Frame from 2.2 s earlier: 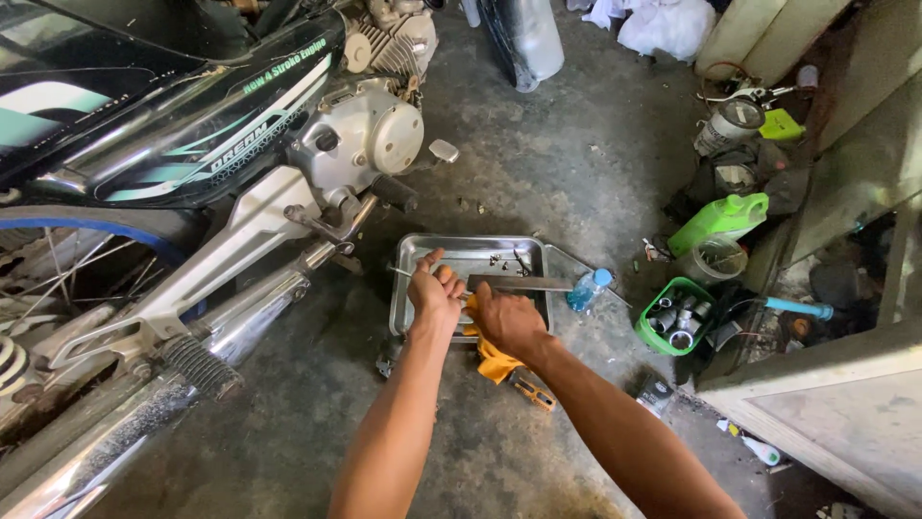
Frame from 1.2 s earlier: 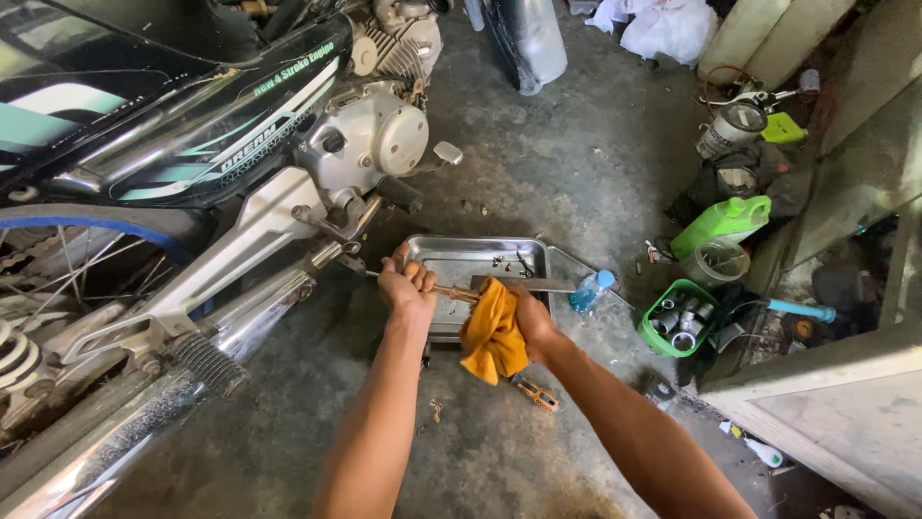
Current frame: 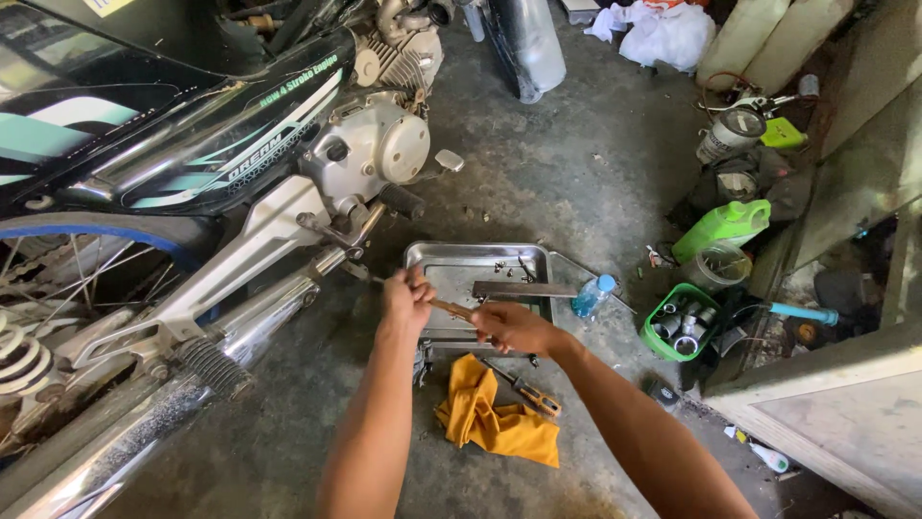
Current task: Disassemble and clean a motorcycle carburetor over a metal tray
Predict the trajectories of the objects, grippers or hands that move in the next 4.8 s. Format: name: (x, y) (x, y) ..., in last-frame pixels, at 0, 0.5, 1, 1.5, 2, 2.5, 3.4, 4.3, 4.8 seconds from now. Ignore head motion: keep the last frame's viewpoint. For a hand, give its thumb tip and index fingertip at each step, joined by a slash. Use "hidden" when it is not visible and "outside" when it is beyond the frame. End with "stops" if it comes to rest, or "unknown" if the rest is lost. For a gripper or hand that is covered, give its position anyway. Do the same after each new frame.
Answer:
long screwdriver with brown handle: (431, 301) (457, 279) (456, 278) (429, 296) (429, 297) (433, 295) (446, 290) (489, 271) (491, 280)
orange cloth: (493, 418) (493, 418) (493, 418) (493, 418) (489, 414) (496, 403) (486, 358) stops
left hand: (397, 268)/(413, 265) (394, 269)/(425, 276) (460, 278)/(468, 280) (428, 287)/(427, 282) (427, 289)/(425, 282) (431, 285)/(430, 279) (453, 282)/(450, 281) (496, 316)/(501, 321) (480, 325)/(484, 321)
right hand: (472, 311)/(472, 320) (489, 299)/(496, 331) (484, 300)/(483, 311) (492, 396)/(502, 391) (513, 418)/(514, 407) (505, 360)/(495, 356) (504, 317)/(492, 319) (508, 289)/(502, 311) (505, 305)/(504, 308)

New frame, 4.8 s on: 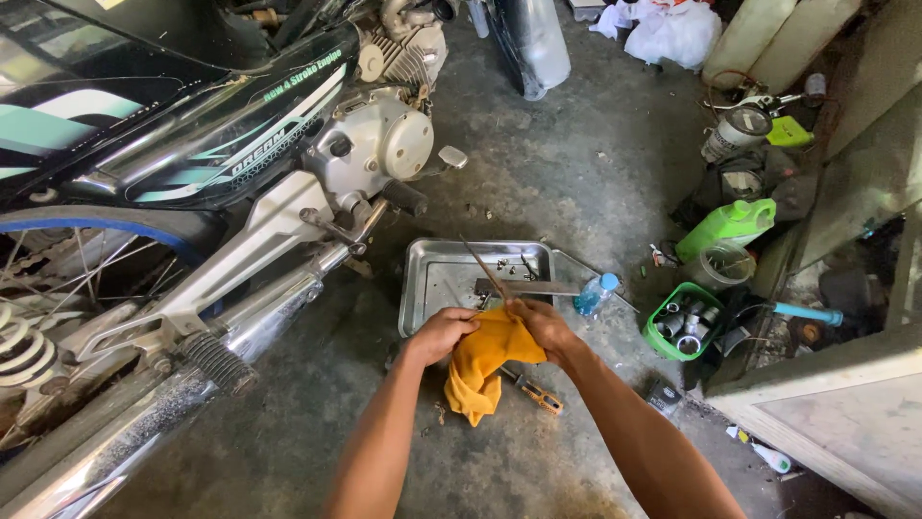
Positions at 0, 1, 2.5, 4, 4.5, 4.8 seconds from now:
long screwdriver with brown handle: (493, 278) (465, 306) (503, 303) (499, 261) (518, 249) (534, 241)
orange cloth: (488, 360) (494, 367) (483, 378) (494, 370) stops
gray metal carburetor: (392, 363) (409, 350) (441, 296) (464, 261) (474, 251) (482, 237)
left hand: (482, 323)/(485, 319) (437, 363)/(403, 339) (451, 325)/(434, 296) (474, 311)/(460, 271) (496, 306)/(466, 255) (496, 282)/(464, 255)
right hand: (507, 302)/(505, 306) (502, 331)/(499, 321) (484, 336)/(486, 337) (491, 292)/(500, 298) (497, 285)/(503, 271) (511, 267)/(510, 259)

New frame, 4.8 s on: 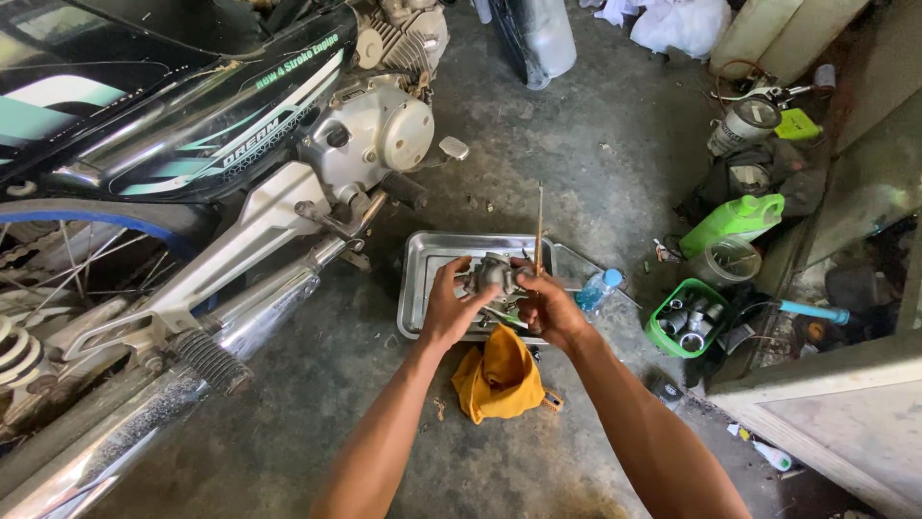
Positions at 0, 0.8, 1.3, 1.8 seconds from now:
long screwdriver with brown handle: (539, 245) (528, 247) (519, 231) (510, 235)
gray metal carburetor: (491, 278) (488, 287) (469, 267) (467, 260)
left hand: (499, 288)/(466, 258) (503, 290)/(487, 275) (463, 257)/(469, 255) (465, 254)/(466, 252)
right hand: (515, 273)/(513, 263) (509, 278)/(511, 270) (497, 273)/(499, 265) (488, 279)/(494, 267)

